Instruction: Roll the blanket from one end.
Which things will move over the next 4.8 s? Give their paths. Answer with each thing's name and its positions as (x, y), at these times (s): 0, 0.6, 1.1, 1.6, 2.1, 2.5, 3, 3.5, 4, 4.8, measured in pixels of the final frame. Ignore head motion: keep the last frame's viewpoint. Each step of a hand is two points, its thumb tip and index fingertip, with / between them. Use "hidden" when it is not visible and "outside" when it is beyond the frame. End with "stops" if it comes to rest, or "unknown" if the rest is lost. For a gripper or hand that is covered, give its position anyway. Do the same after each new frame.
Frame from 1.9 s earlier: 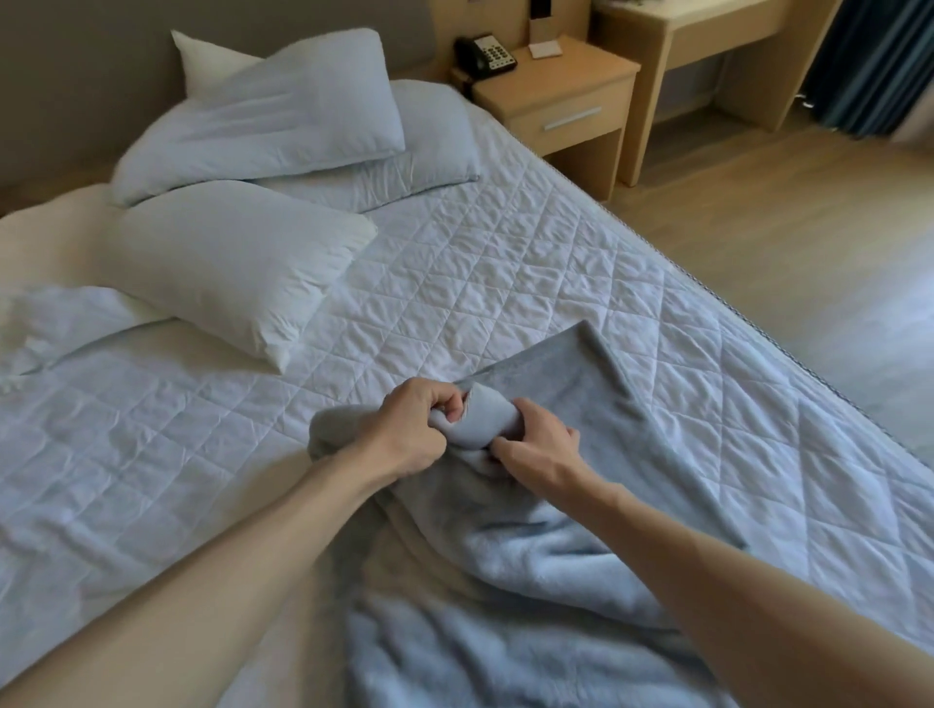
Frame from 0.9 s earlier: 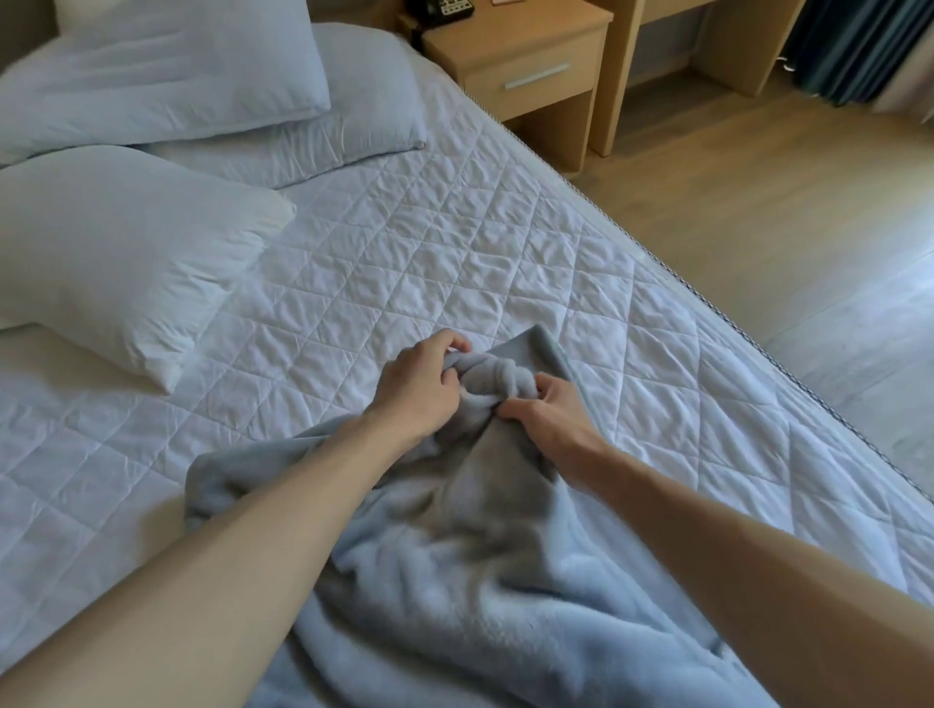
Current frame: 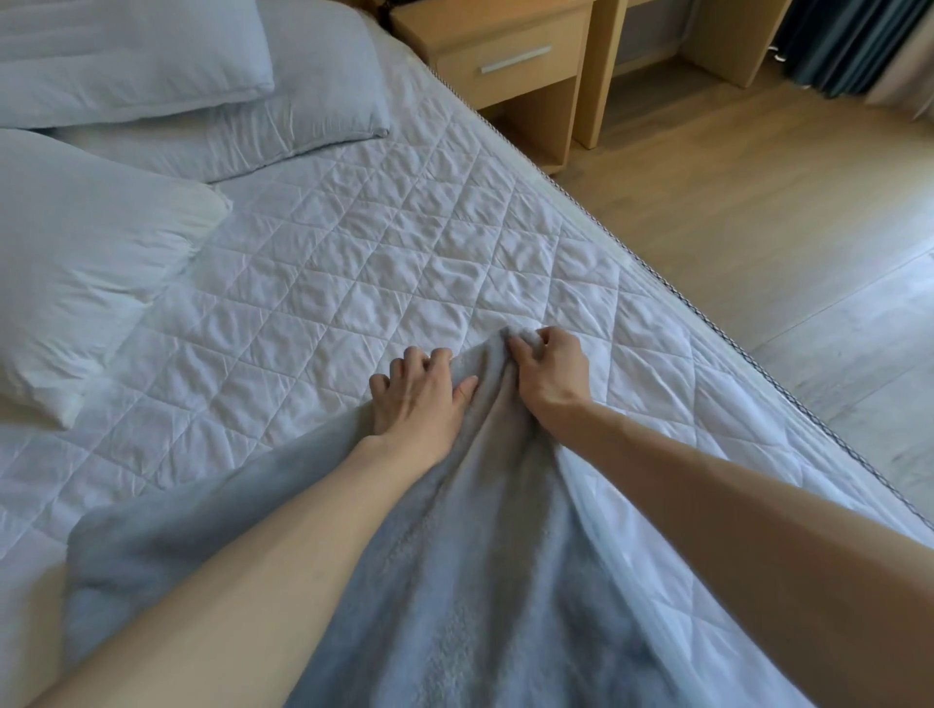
gray fleece blanket: (416, 584) (414, 604) (434, 579) (427, 647) outside outside outside stops
left hand: (469, 372)/(447, 354) (426, 375)/(418, 370) (500, 327)/(500, 328) (539, 416)/(524, 359) (580, 632)/(559, 538) (573, 702)/(552, 601) outside outside unknown
right hand: (514, 332)/(523, 354) (514, 405)/(526, 414) (548, 368)/(550, 397) (546, 442)/(563, 433) (627, 678)/(677, 690) (684, 671)/(730, 689) outside outside outside unknown

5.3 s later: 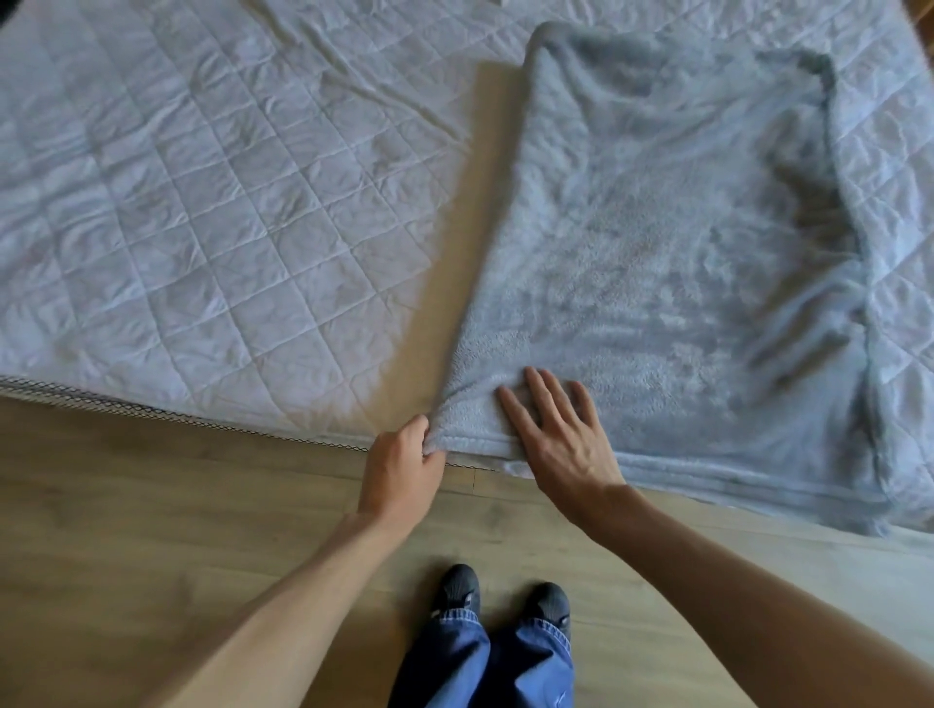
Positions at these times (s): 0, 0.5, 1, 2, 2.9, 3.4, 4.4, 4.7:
gray fleece blanket: (671, 263) (678, 262) (678, 262) (678, 236) (668, 218) (669, 216) (660, 149) (647, 162)
left hand: (429, 444)/(417, 453) (539, 478)/(552, 384) (541, 464)/(594, 383) (566, 319)/(593, 296) (625, 308)/(613, 256) (615, 278)/(606, 237) (655, 3)/outside (635, 42)/(610, 38)
right hand: (537, 459)/(514, 386) (603, 491)/(593, 403) (679, 501)/(662, 405) (720, 422)/(715, 329) (682, 307)/(684, 262) (683, 242)/(698, 240) (701, 4)/outside (665, 49)/(687, 42)

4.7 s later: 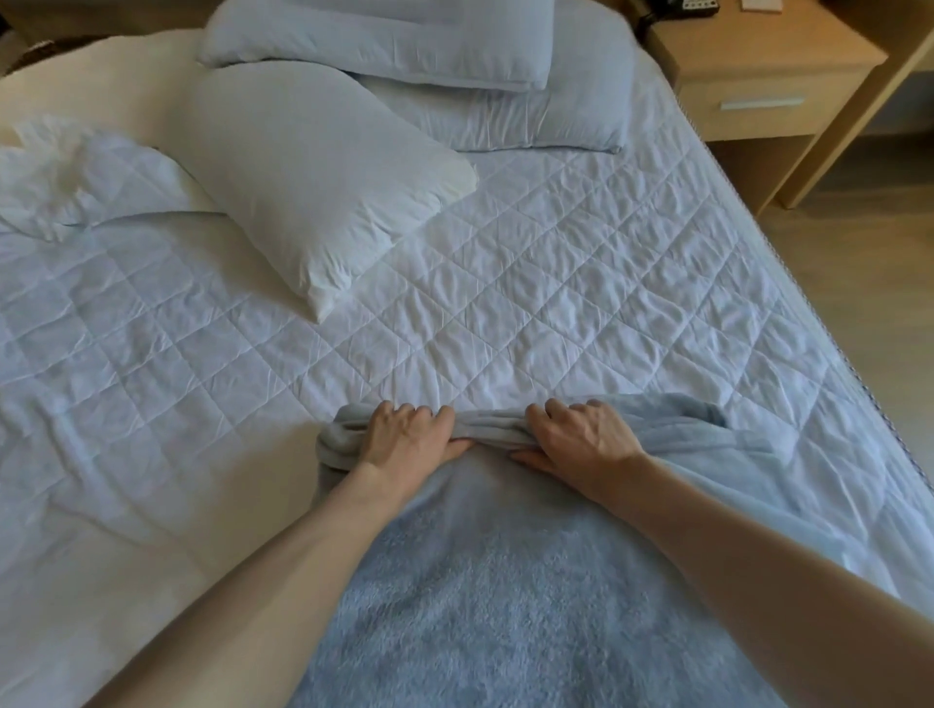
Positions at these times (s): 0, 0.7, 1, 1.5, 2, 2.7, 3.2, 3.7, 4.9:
gray fleece blanket: (525, 562) (570, 576) (583, 562) (599, 524) (591, 542) (571, 537) (567, 549) (556, 569) (545, 568)
left hand: (468, 434)/(437, 418) (676, 476)/(645, 428) (732, 491)/(662, 463) (665, 403)/(697, 398) (665, 430)/(706, 420) (651, 402)/(638, 371) (556, 439)/(539, 403) (386, 457)/(377, 413) (418, 487)/(407, 427)
right hand: (508, 451)/(539, 419) (710, 477)/(691, 433) (738, 461)/(722, 427) (704, 443)/(688, 389) (699, 469)/(674, 436) (697, 404)/(711, 374) (632, 426)/(619, 376) (456, 460)/(443, 407) (425, 477)/(435, 416)

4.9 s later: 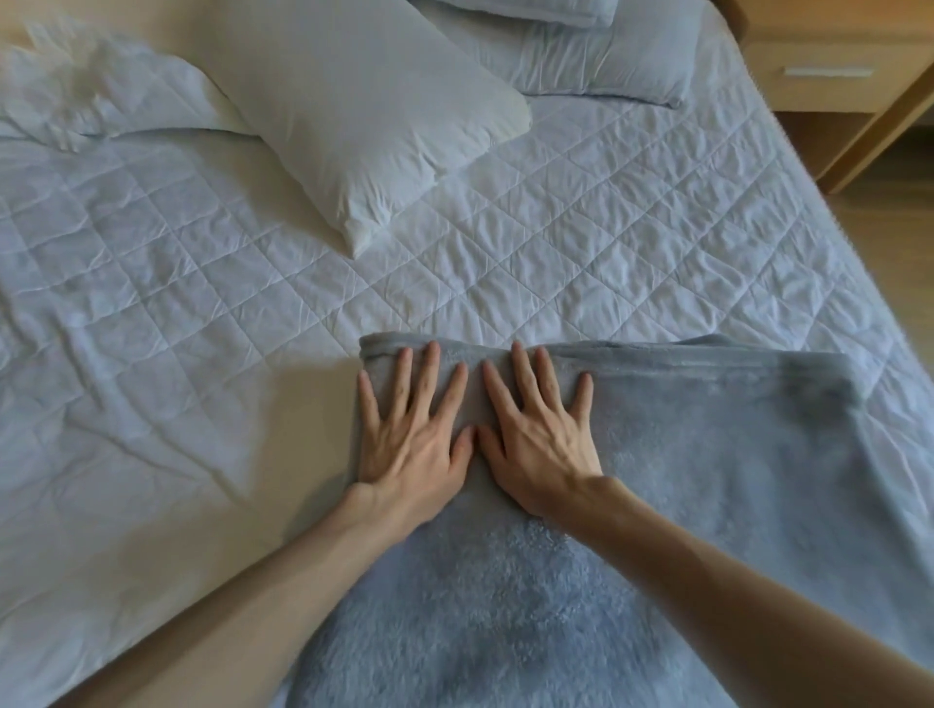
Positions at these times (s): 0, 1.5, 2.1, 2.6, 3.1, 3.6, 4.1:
gray fleece blanket: (606, 518) (606, 524) (652, 678) outside outside outside outside
left hand: (469, 428)/(457, 366) (441, 689)/(491, 590) outside outside outside outside outside
right hand: (479, 417)/(490, 355) (677, 701)/(657, 603) outside outside outside outside outside

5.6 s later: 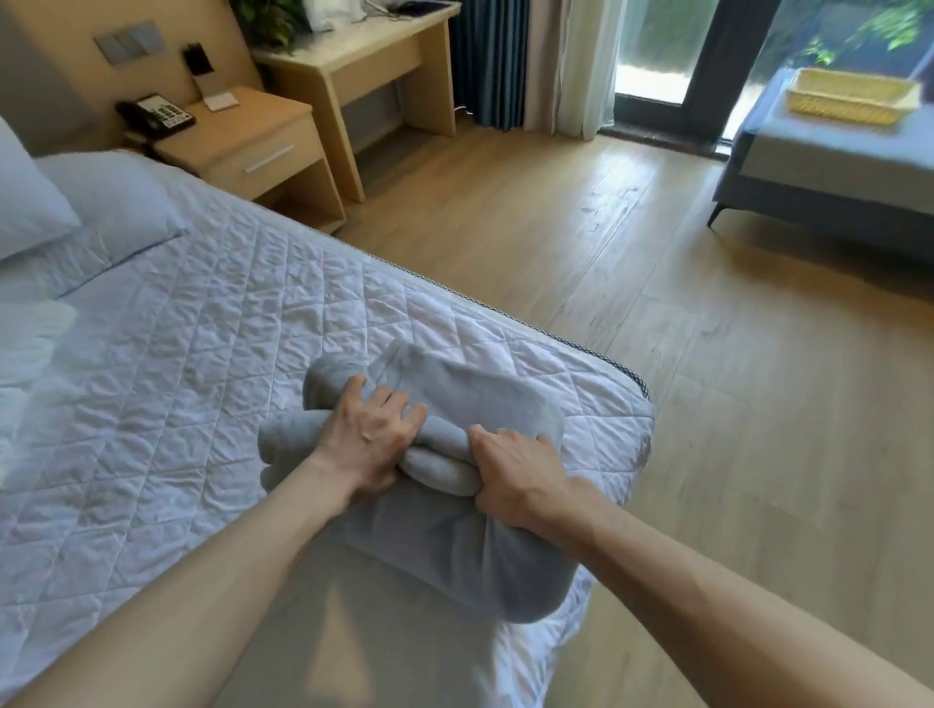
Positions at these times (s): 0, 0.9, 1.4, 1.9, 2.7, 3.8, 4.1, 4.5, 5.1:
gray fleece blanket: (438, 467) (454, 428) (451, 421) stops
left hand: (373, 465)/(395, 427) (444, 360)/(448, 333) (440, 378)/(434, 344) (440, 375)/(422, 327) (443, 399)/(421, 360) (398, 410)/(370, 374) (393, 420)/(369, 391) (401, 427)/(375, 396) (400, 427)/(376, 397)
right hand: (485, 481)/(474, 451) (526, 373)/(524, 380) (493, 375)/(488, 357) (456, 392)/(456, 360) (454, 416)/(457, 388) (414, 419)/(414, 389) (404, 454)/(409, 411) (410, 462)/(414, 421) (411, 461)/(414, 422)

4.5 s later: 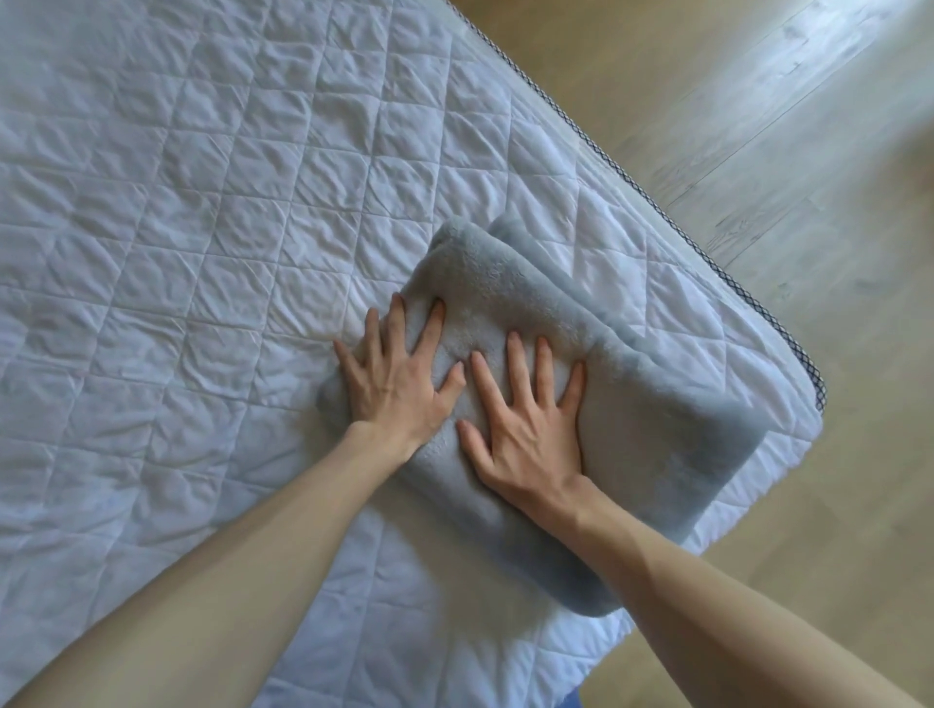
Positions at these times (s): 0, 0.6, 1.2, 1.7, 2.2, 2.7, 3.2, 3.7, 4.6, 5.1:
left hand: (462, 362)/(434, 299) (460, 359)/(435, 298) (592, 359)/(595, 308) (650, 367)/(619, 322) (635, 360)/(610, 320) (649, 363)/(628, 308) (658, 492)/(646, 396) (637, 508)/(613, 417) (545, 520)/(549, 437) (394, 470)/(473, 378)
right hand: (463, 418)/(482, 354) (464, 414)/(480, 353) (612, 408)/(606, 356) (675, 390)/(690, 360) (658, 384)/(669, 356) (676, 387)/(695, 353) (678, 437)/(684, 375) (628, 462)/(625, 409) (635, 459)/(630, 403) (478, 534)/(512, 434)

